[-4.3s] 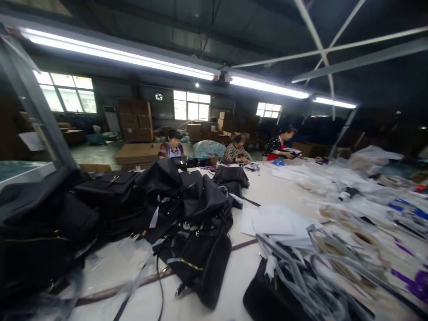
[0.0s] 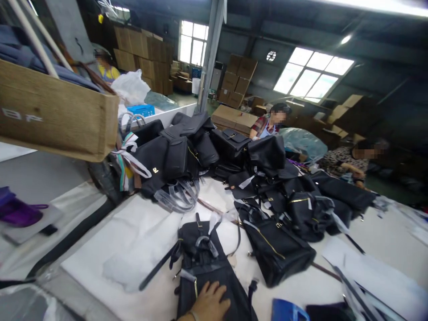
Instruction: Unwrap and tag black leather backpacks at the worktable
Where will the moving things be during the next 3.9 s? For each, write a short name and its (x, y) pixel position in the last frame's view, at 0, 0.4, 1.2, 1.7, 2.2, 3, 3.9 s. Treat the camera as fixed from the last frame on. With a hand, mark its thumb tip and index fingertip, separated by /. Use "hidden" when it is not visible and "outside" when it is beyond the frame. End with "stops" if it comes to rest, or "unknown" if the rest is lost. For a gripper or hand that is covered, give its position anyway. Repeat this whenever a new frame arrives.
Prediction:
black leather backpack with gold zipper: (211, 281) (214, 292) (203, 273) (207, 255) (211, 248) (214, 249) (230, 235)
left hand: outside/(232, 308) (183, 294)/(179, 282) (196, 224)/(191, 228) (197, 237)/(197, 235) (208, 224)/(203, 230) (209, 226)/(202, 234) (199, 187)/(193, 196)

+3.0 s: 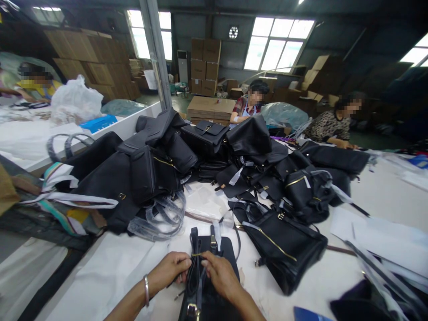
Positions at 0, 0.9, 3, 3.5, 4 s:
black leather backpack with gold zipper: (207, 292) (225, 264) hidden outside outside
left hand: (194, 261)/(189, 273) (173, 210)/(167, 225) unknown
right hand: (206, 263)/(201, 265) (231, 227)/(228, 235) unknown

